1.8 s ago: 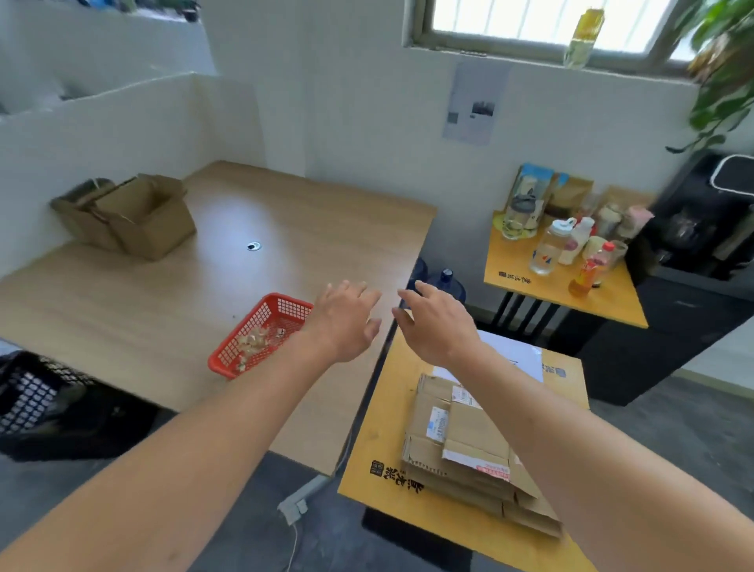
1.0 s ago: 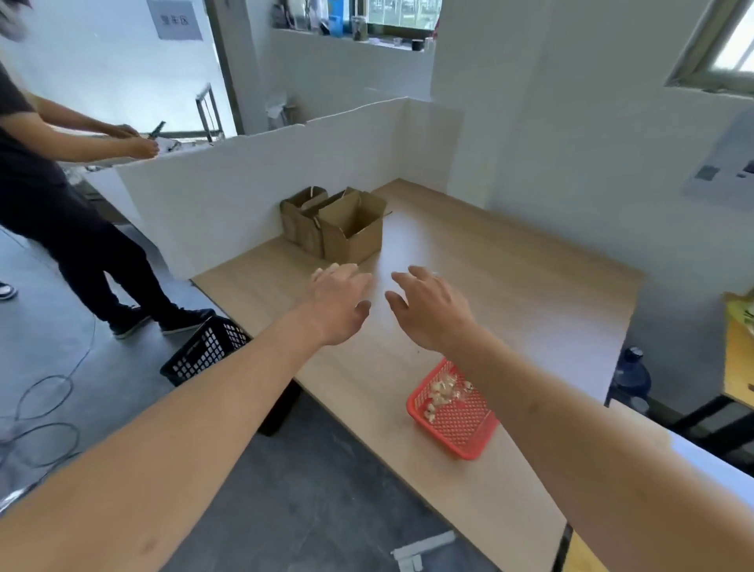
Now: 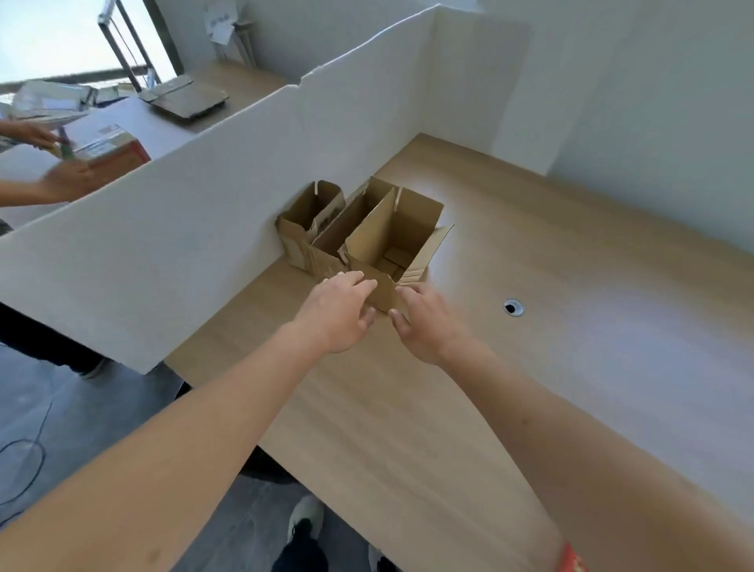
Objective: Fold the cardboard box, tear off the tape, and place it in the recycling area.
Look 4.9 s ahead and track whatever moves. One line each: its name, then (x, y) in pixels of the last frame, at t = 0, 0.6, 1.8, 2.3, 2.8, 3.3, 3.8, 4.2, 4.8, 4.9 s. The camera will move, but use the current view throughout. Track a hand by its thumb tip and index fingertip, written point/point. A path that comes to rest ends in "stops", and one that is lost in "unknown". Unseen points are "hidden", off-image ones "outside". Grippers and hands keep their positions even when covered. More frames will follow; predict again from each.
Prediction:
brown cardboard box with white labels: (396, 245) (400, 243) (445, 355) (464, 429) (447, 427) (444, 419) (448, 435) stops
left hand: (373, 307)/(370, 276) (351, 271)/(361, 260) (383, 351)/(396, 312) (405, 431)/(428, 404) (414, 417)/(436, 387) (444, 432)/(463, 402) (456, 463)/(483, 442) (454, 459)/(484, 440) (444, 460)/(499, 460) (449, 459)/(504, 451)
right hand: (391, 310)/(399, 292) (368, 288)/(376, 273) (440, 426)/(429, 407) (449, 522)/(441, 497) (470, 507)/(469, 479) (448, 492)/(438, 486) (478, 521)/(494, 491) (504, 502)/(495, 500) (516, 492)/(507, 499) (526, 485)/(516, 489)

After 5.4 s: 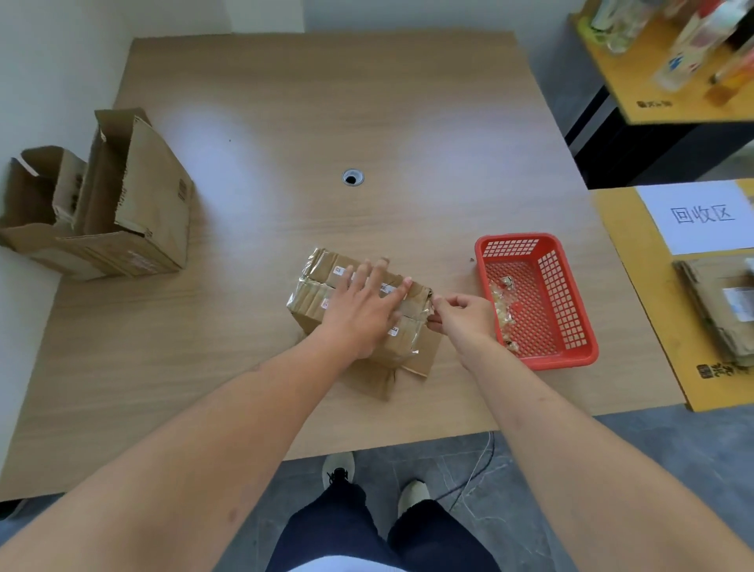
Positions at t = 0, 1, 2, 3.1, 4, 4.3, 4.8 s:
left hand: (400, 304)/(409, 271) (415, 313)/(416, 295) (414, 318)/(416, 302) (417, 311)/(418, 299) (418, 316)/(419, 297) (423, 322)/(418, 297) (424, 332)/(417, 297)
right hand: (437, 302)/(436, 309) (437, 285)/(441, 275) (437, 303)/(449, 294) (442, 298)/(456, 299) (447, 308)/(450, 287) (448, 311)/(436, 311) (438, 319)/(440, 308)

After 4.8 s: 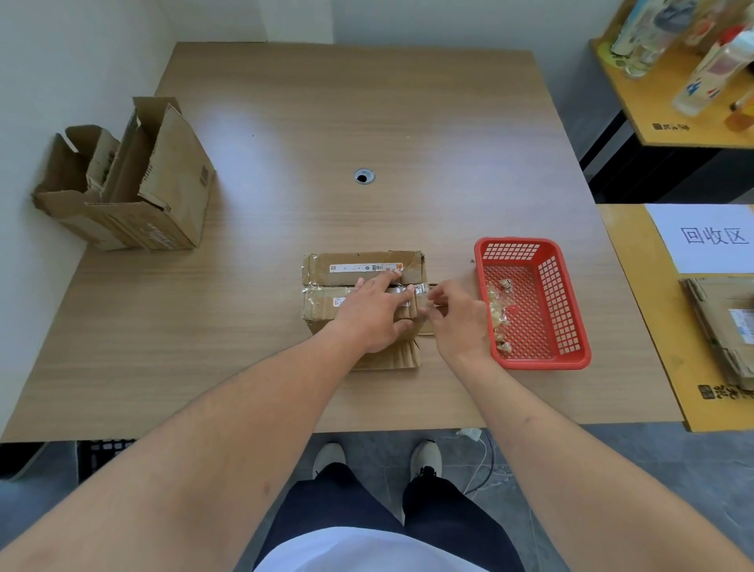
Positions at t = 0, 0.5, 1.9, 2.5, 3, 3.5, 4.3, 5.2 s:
brown cardboard box with white labels: (364, 300) (364, 298) (407, 281) (421, 280) (415, 285) (405, 284) (382, 287) (380, 295)
strip of clear packing tape: hidden hidden hidden hidden hidden (428, 343) (432, 304) (430, 307)
left hand: (414, 318)/(411, 286) (408, 317)/(411, 283) (450, 274)/(448, 253) (444, 261)/(444, 245) (428, 263)/(425, 245) (425, 266)/(394, 234) (427, 299)/(418, 258) (428, 308)/(414, 264)
right hand: (428, 306)/(430, 296) (424, 297)/(426, 279) (508, 287)/(508, 286) (502, 287)/(493, 283) (508, 306)/(502, 305) (452, 287)/(448, 306) (439, 290)/(442, 290) (440, 291)/(439, 281)

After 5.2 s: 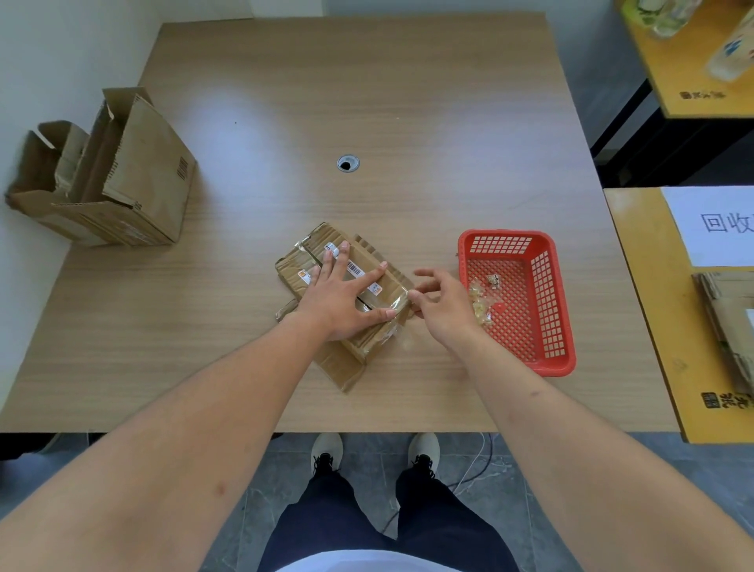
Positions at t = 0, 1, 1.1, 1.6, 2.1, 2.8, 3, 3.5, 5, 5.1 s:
strip of clear packing tape: (398, 309) (387, 314) (386, 316) (388, 317) (391, 313) (395, 316) (392, 318) (391, 318) (384, 323) (387, 323)
left hand: (393, 312)/(384, 263) (376, 303)/(379, 268) (376, 305)/(377, 269) (378, 305)/(379, 271) (381, 304)/(379, 269) (385, 306)/(402, 286) (380, 307)/(399, 287) (377, 308)/(398, 287) (382, 303)/(396, 281) (383, 304)/(397, 282)
right hand: (411, 292)/(409, 281) (412, 308)/(405, 306) (409, 306)/(403, 309) (418, 308)/(402, 306) (404, 304)/(411, 307) (408, 302)/(409, 295) (414, 304)/(409, 302) (410, 313)/(396, 307) (388, 326)/(390, 326) (394, 314)/(391, 316)

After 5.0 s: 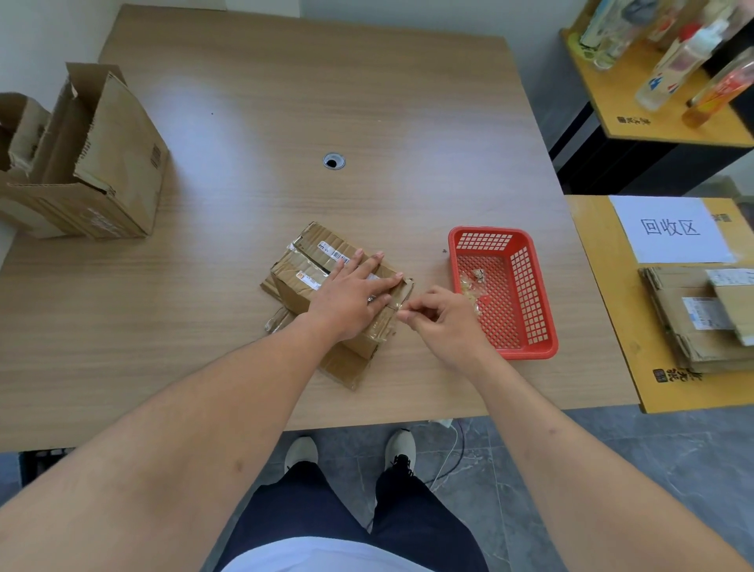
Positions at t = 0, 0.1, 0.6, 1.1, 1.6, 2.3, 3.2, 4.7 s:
brown cardboard box with white labels: (339, 295) (340, 295) (334, 295) (334, 294) (330, 294) (329, 282) stops
strip of clear packing tape: (396, 310) (399, 310) (402, 299) (394, 309) (397, 313) (401, 295) (397, 295) (408, 284)
left hand: (388, 293)/(399, 272) (389, 293)/(400, 272) (394, 299)/(400, 273) (390, 294)/(400, 271) (378, 288)/(389, 260) (374, 271)/(379, 240) stops
right hand: (399, 313)/(401, 312) (404, 301)/(401, 303) (400, 288)/(406, 274) (390, 302)/(400, 294) (386, 304)/(376, 299) (401, 286)/(400, 291) (385, 283)/(386, 283) (390, 286)/(403, 286)

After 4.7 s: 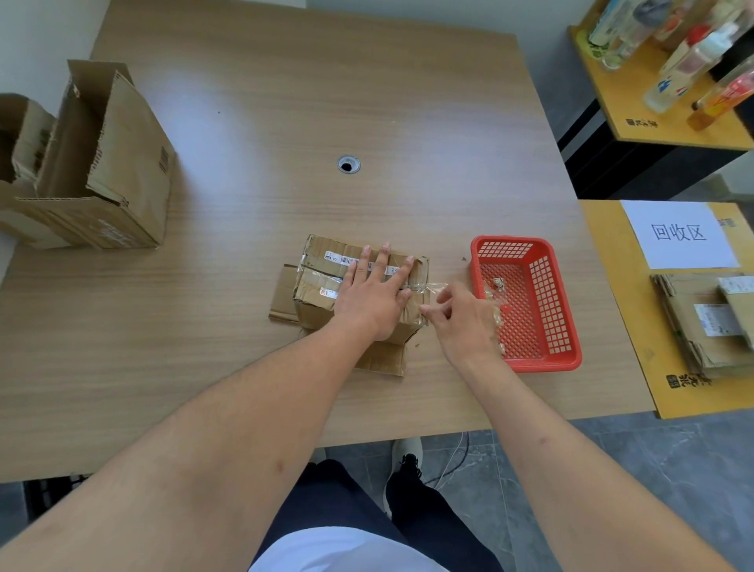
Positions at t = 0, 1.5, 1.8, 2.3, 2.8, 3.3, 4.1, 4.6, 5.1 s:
brown cardboard box with white labels: (358, 295) (358, 296) (364, 296) (397, 289) (407, 288) (405, 292) (394, 293) (394, 289) (390, 288)
strip of clear packing tape: (426, 292) (437, 289) (443, 292) (443, 292) (443, 292) (443, 292) (437, 277) (422, 294) (394, 318)
left hand: (407, 284)/(408, 252) (405, 286)/(407, 253) (413, 284)/(416, 253) (452, 286)/(444, 251) (462, 290)/(447, 251) (461, 296)/(448, 256) (453, 304)/(446, 277) (440, 325)/(394, 249) (405, 337)/(348, 263)
right hand: (423, 303)/(436, 303) (450, 310)/(442, 302) (481, 314)/(478, 283) (513, 291)/(513, 299) (510, 311)/(506, 304) (475, 301)/(469, 280) (467, 274)/(461, 278) (444, 291)/(437, 290) (410, 316)/(425, 322)

